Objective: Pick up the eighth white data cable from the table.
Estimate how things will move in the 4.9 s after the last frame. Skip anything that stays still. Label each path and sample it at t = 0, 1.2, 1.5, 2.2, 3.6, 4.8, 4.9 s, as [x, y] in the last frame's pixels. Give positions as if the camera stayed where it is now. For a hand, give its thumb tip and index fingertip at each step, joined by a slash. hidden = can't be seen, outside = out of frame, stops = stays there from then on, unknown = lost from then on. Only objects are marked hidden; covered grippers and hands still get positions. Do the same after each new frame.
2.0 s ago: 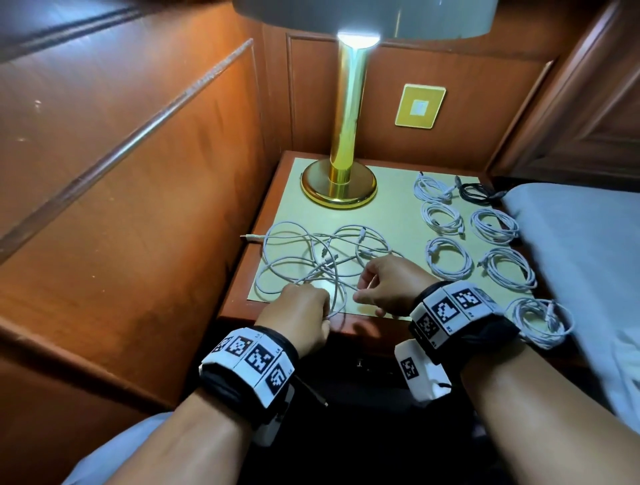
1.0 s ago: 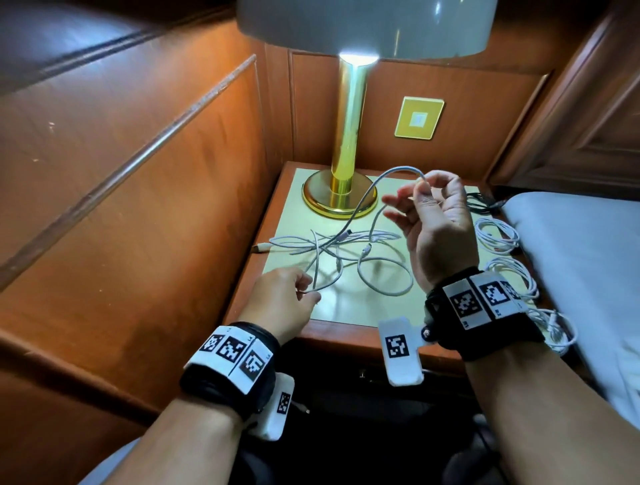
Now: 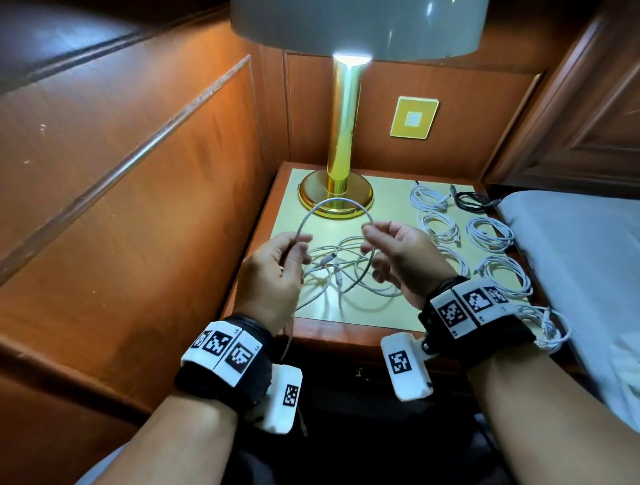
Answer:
white data cable: [337, 225] [324, 220] [321, 226] [323, 243] [306, 235] [340, 218] [347, 214]
left hand: [299, 238]/[309, 233] [268, 224]/[275, 212] [282, 239]/[285, 220] [282, 256]/[274, 232] [313, 248]/[265, 221] [305, 260]/[314, 255] [302, 262]/[312, 258]
right hand: [362, 232]/[363, 236] [370, 235]/[365, 238] [364, 227]/[362, 236] [362, 253]/[358, 236] [317, 245]/[313, 246] [363, 211]/[354, 216] [373, 206]/[363, 207]

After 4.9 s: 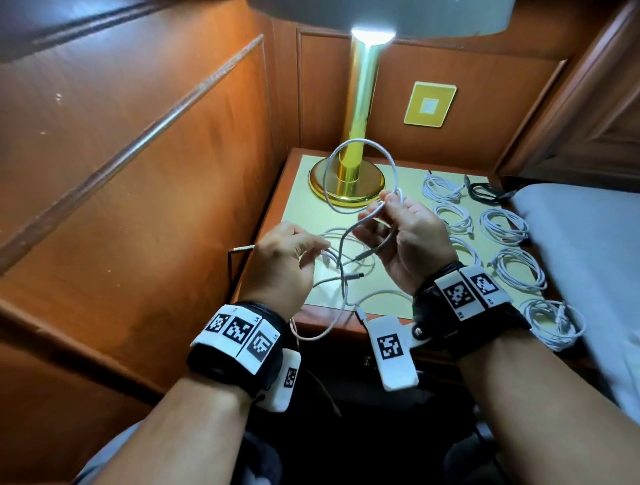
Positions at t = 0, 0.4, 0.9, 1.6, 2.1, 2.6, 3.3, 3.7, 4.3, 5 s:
white data cable: [362, 200] [374, 195] [329, 199] [344, 205] [369, 195] [369, 212] [364, 191] [367, 191] [429, 359] outside
left hand: [313, 249]/[324, 245] [333, 267]/[342, 251] [306, 224]/[314, 223] [323, 247]/[320, 249] [338, 266]/[332, 243] [329, 244]/[332, 250] [313, 229]/[322, 223] [309, 220]/[310, 208] [415, 338]/[399, 337] outside/[639, 418]
right hand: [389, 193]/[379, 194] [403, 191]/[396, 190] [355, 233]/[351, 221] [363, 211]/[368, 220] [390, 192]/[386, 204] [402, 186]/[394, 198] [391, 189]/[386, 184] [412, 174]/[409, 178] [487, 330]/[467, 346] outside

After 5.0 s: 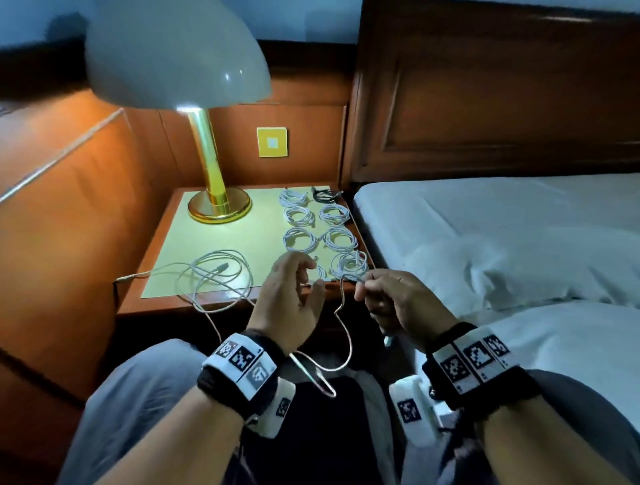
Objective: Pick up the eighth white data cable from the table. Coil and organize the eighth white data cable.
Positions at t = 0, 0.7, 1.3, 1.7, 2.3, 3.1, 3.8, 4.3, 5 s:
white data cable: [342, 325] [374, 298] [346, 293] [336, 282] [335, 284] [329, 291] [334, 289] [356, 253] [348, 275]
left hand: [321, 282]/[317, 273] [351, 304]/[365, 299] [340, 280]/[339, 272] [326, 269]/[323, 270] [332, 275]/[329, 274] [326, 265]/[323, 268] [333, 271]/[333, 269] [308, 262]/[320, 250] [330, 305]/[347, 297]
right hand: [365, 283]/[360, 298] [380, 251]/[371, 244] [352, 264]/[345, 278] [355, 279]/[344, 274] [345, 279]/[336, 272] [340, 284]/[340, 276] [348, 280]/[337, 286] [387, 244]/[376, 245] [361, 266]/[353, 271]

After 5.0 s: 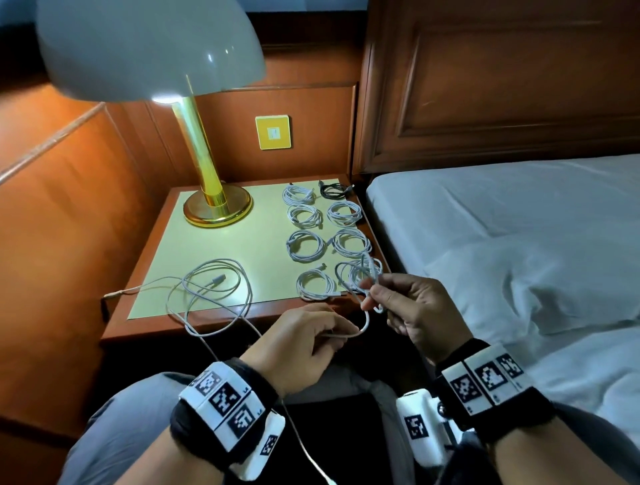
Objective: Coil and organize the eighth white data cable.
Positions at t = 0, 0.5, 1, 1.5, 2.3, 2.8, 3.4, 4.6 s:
white data cable: [360, 300] [341, 319] [342, 322] [339, 323] [344, 317] [343, 308] [343, 313] [347, 305]
left hand: [338, 338]/[359, 329] [337, 308]/[324, 276] [327, 294]/[335, 288] [315, 298]/[342, 277] [327, 296]/[338, 273] [331, 288]/[326, 293] [319, 282]/[321, 282] [346, 301]/[335, 283]
right hand: [376, 288]/[366, 294] [357, 301]/[348, 311] [355, 292]/[351, 313] [349, 291]/[347, 311] [353, 289]/[356, 318] [355, 291]/[345, 288] [358, 285]/[356, 303] [358, 283]/[355, 291]

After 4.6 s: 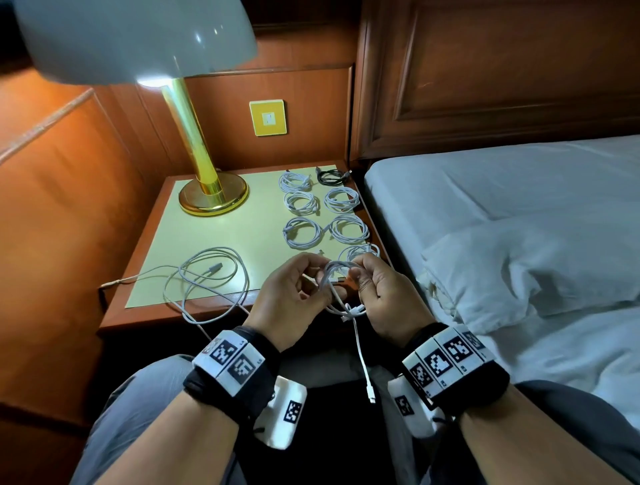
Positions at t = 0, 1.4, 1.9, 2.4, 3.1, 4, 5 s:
white data cable: [343, 290] [384, 253] [382, 247] [363, 249] [338, 308] [335, 288] [358, 260]
left hand: [341, 286]/[330, 268] [316, 281]/[329, 288] [325, 285]/[337, 295] [331, 303]/[337, 298] [332, 283]/[318, 280] [316, 267]/[326, 271] [318, 288]/[318, 287]
right hand: [353, 268]/[351, 276] [409, 231]/[405, 237] [408, 230]/[400, 243] [380, 248]/[368, 267] [344, 277]/[349, 304] [359, 257]/[371, 289] [371, 247]/[364, 261]

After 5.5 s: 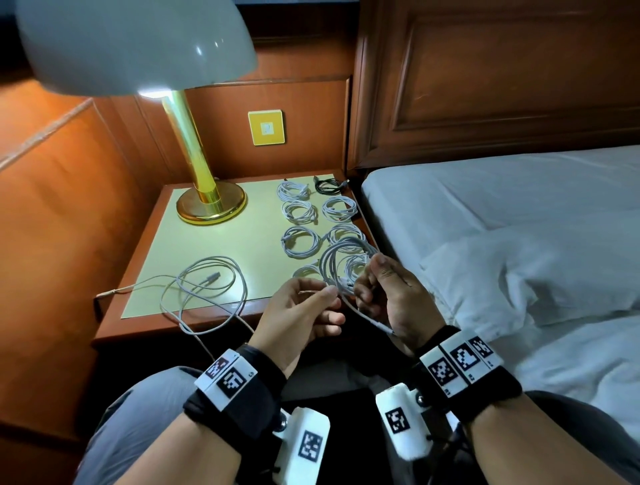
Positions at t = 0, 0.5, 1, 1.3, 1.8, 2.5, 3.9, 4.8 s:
white data cable: [348, 268] [340, 270] [341, 269] [342, 269] [354, 275] [357, 264] [334, 259] [336, 274]
left hand: [334, 289]/[327, 288] [329, 280]/[326, 285] [333, 281]/[333, 282] [331, 278]/[328, 276] [331, 288]/[344, 294] [327, 283]/[333, 280] [323, 273]/[332, 273] [335, 290]/[336, 289]
right hand: [373, 256]/[373, 279] [367, 256]/[353, 283] [367, 259]/[353, 286] [366, 257]/[356, 284] [375, 254]/[365, 283] [377, 252]/[371, 283] [362, 274]/[368, 268] [352, 280]/[370, 261]

